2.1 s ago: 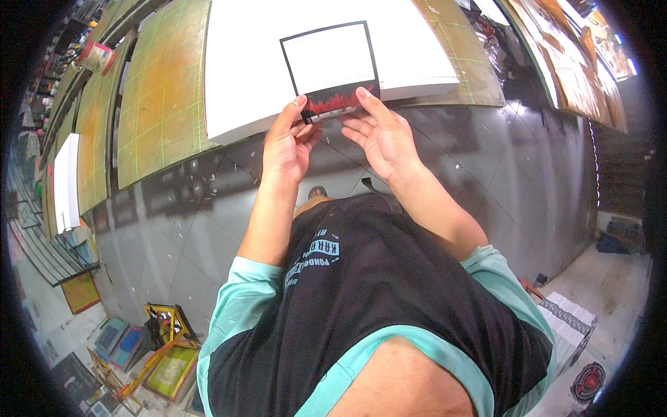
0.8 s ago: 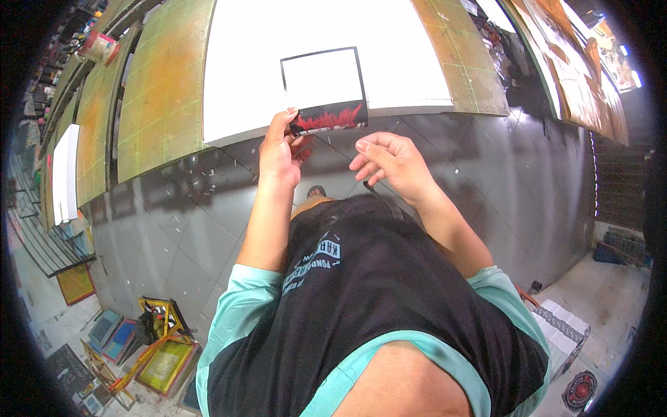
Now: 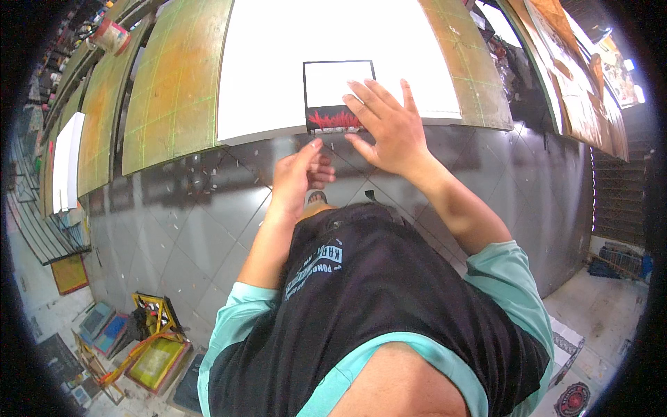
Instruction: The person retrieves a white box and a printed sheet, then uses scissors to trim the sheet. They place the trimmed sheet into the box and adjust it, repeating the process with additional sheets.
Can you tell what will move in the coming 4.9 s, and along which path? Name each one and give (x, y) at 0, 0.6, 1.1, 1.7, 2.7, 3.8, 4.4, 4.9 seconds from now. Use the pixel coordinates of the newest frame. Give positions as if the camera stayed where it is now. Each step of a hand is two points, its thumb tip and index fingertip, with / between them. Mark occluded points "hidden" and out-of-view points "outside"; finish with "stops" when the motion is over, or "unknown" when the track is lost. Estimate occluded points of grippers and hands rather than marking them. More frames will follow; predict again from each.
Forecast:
black-bordered printed sheet with red flame design: (340, 96) (337, 93) (346, 93) (365, 95) (334, 95) (336, 83) (342, 94) (343, 94)
left hand: (317, 141)/(324, 159) (340, 133)/(336, 106) (166, 136)/(156, 131) (118, 158)/(111, 157) (280, 101)/(298, 65) (345, 97)/(324, 66) (349, 98)/(338, 79) (349, 98)/(339, 81)
right hand: (354, 136)/(348, 97) (360, 137)/(348, 99) (366, 131)/(354, 97) (380, 132)/(368, 96) (360, 143)/(348, 102) (356, 75)/(352, 92) (343, 54)/(343, 55) (345, 60)/(346, 60)

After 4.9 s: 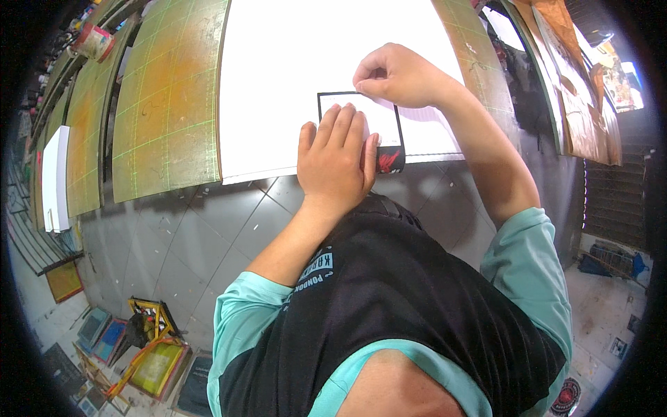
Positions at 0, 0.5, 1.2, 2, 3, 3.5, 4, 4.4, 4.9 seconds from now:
black-bordered printed sheet with red flame design: (363, 130) (361, 130) (363, 129) (373, 174) (351, 130) (357, 131) (355, 134) (355, 134) (358, 204)
left hand: (370, 135)/(358, 115) (370, 135)/(359, 112) (371, 136)/(359, 113) (338, 174)/(321, 147) (339, 126)/(310, 106) (340, 128)/(309, 105) (292, 212)/(297, 207) (237, 196)/(282, 176) (335, 208)/(311, 187)
right hand: (363, 86)/(363, 84) (359, 87)/(361, 83) (363, 87)/(367, 78) (504, 117)/(502, 115) (358, 135)/(355, 103) (402, 100)/(401, 74) (504, 134)/(497, 135) (480, 152)/(462, 153) (479, 146)/(459, 146)

